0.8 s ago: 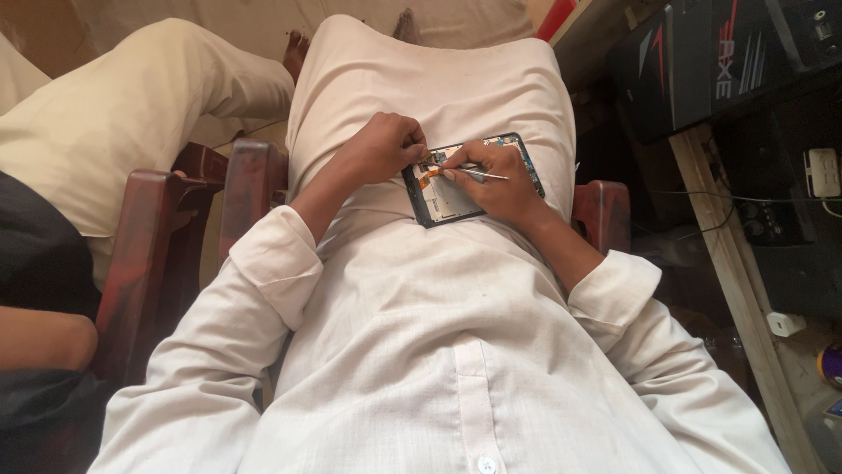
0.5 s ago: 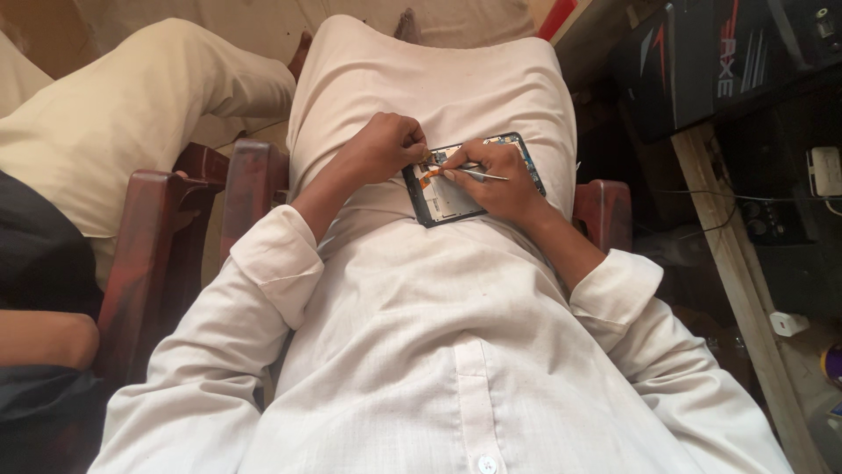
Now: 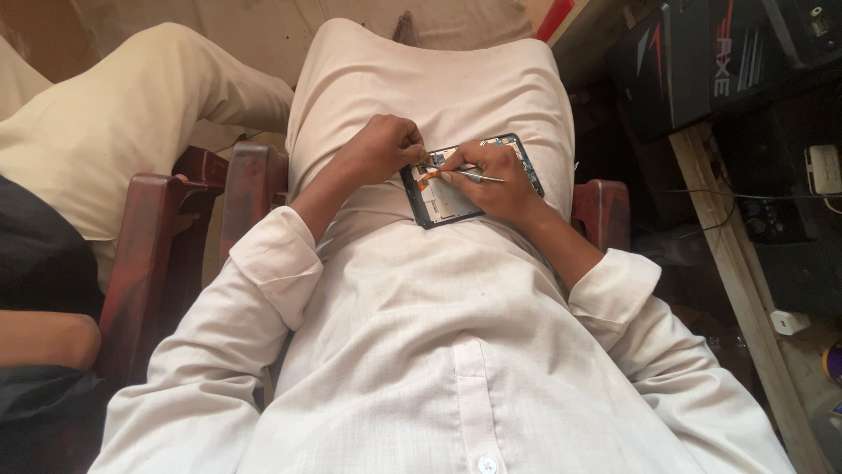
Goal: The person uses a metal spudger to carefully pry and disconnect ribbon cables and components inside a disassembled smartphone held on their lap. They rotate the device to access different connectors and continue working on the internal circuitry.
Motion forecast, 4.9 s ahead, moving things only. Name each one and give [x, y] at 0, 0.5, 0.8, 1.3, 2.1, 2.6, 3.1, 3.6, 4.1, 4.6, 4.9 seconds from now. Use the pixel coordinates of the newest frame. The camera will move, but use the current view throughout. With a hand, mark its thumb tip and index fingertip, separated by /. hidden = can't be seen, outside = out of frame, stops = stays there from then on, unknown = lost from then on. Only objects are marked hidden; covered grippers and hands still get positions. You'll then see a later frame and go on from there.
disassembled smartphone: [471, 180] [470, 181] [469, 179] [472, 177] [452, 154] [451, 163] stops
thin metal spudger: [471, 175] [484, 160] [489, 144] [480, 122] [509, 114] [503, 105] [493, 129] [488, 128] [487, 127] [484, 132] [482, 137]
left hand: [424, 151]/[418, 151] [425, 152]/[419, 152] [426, 152]/[421, 151] [427, 148]/[426, 139] [417, 87]/[427, 76] [426, 98]/[435, 99] [427, 105]/[435, 106] [426, 105]/[434, 105] [427, 105]/[434, 106] [412, 115]/[434, 100] [408, 116]/[432, 101]
right hand: [447, 177]/[443, 167] [453, 161]/[453, 160] [463, 141]/[455, 137] [456, 135]/[459, 124] [471, 112]/[474, 109] [501, 80]/[480, 71] [459, 124]/[457, 120] [452, 123]/[449, 117] [452, 120]/[450, 118] [449, 131]/[450, 122] [447, 132]/[449, 125]

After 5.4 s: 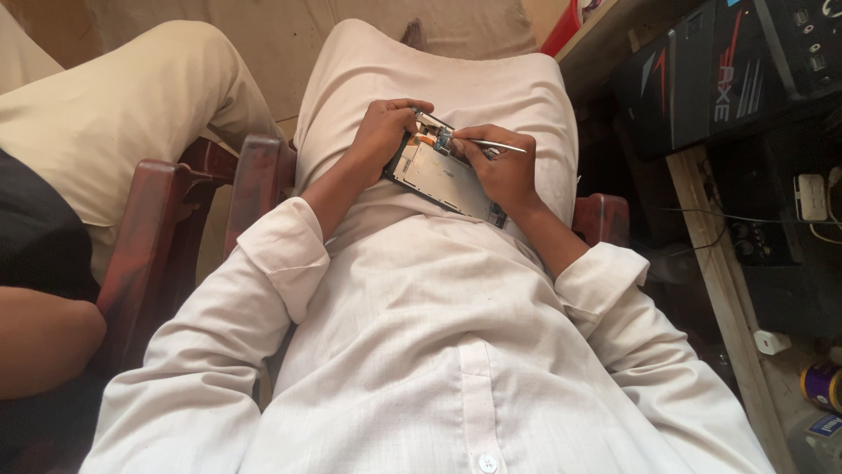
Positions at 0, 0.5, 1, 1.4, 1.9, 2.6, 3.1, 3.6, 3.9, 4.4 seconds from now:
thin metal spudger: [484, 142] [486, 139] [488, 133] [485, 131] [485, 128] [484, 127] [490, 113] [486, 104] stops
left hand: [416, 124]/[439, 107] [418, 123]/[442, 108] [427, 125]/[440, 107] [430, 130]/[438, 108] [433, 131]/[437, 104] [433, 131]/[446, 120] [430, 133]/[442, 118] [431, 123]/[434, 120] [434, 120]/[435, 119] [434, 117]/[435, 117]
right hand: [454, 137]/[452, 129] [454, 135]/[452, 128] [456, 126]/[455, 122] [453, 126]/[450, 120] [452, 119]/[449, 113] [451, 118]/[449, 120] [456, 106]/[453, 110] [456, 96]/[451, 103] [457, 92]/[451, 102] [448, 89]/[438, 100]

